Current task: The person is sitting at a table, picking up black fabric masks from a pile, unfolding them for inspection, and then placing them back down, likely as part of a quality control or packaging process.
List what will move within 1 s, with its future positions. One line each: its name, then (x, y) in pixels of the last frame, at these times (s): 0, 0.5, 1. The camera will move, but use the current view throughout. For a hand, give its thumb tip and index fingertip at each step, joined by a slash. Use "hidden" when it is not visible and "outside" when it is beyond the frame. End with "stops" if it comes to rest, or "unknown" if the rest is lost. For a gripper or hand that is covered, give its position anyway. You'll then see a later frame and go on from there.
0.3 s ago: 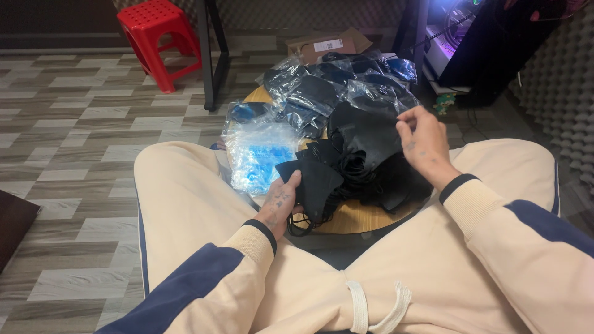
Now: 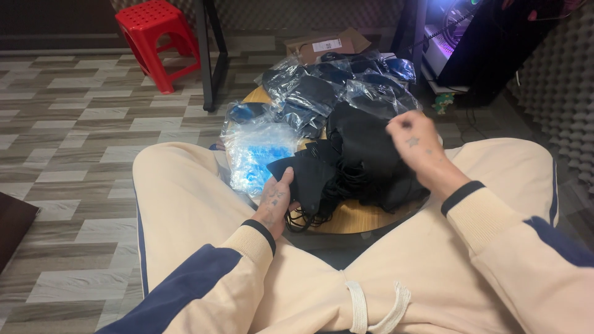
black fabric mask: (366, 146) (321, 179) (323, 181)
left hand: (292, 165)/(286, 175) (312, 169)/(319, 167) (302, 153)/(304, 169)
right hand: (392, 126)/(389, 124) (337, 168)/(338, 162) (338, 163)/(338, 163)

